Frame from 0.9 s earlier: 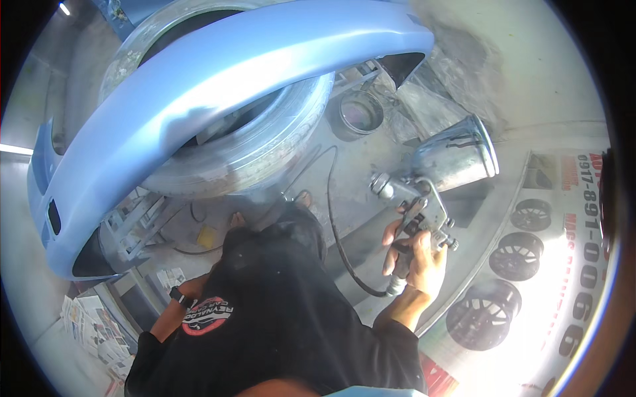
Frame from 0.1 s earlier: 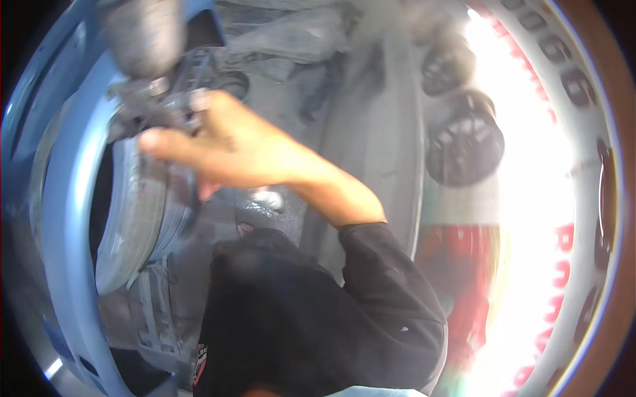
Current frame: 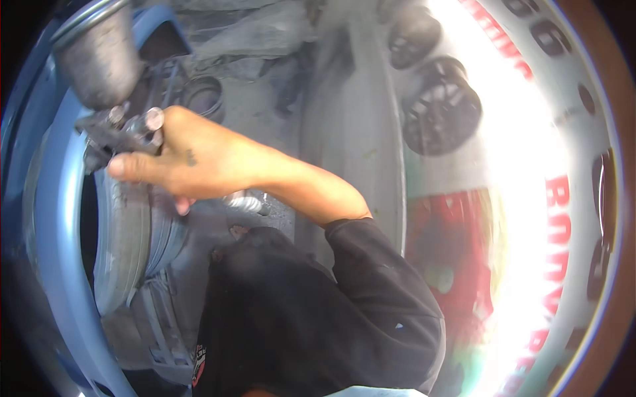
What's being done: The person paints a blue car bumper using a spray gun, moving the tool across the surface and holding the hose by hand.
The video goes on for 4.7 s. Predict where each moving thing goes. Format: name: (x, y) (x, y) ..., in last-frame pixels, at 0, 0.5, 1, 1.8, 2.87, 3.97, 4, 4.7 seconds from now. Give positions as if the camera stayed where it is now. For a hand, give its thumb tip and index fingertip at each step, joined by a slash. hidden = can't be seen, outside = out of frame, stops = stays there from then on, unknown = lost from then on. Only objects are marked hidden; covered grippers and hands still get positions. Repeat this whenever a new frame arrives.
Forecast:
metal spray gun with paint cup: (117, 117) (171, 150) (82, 135) hidden outside (207, 278) (219, 260) (314, 186)
black air hose: hidden hidden hidden outside hidden (201, 340) (202, 332) (196, 205)
left hand: (219, 323)/(211, 302) (190, 278)/(178, 254) (222, 263)/(212, 232) (218, 331)/(210, 300) (211, 360)/(212, 329) (217, 340)/(217, 316) (218, 337)/(218, 314) (287, 198)/(285, 208)
right hand: (112, 172)/(146, 183) (158, 214)/(187, 221) (85, 193)/(130, 204) unknown

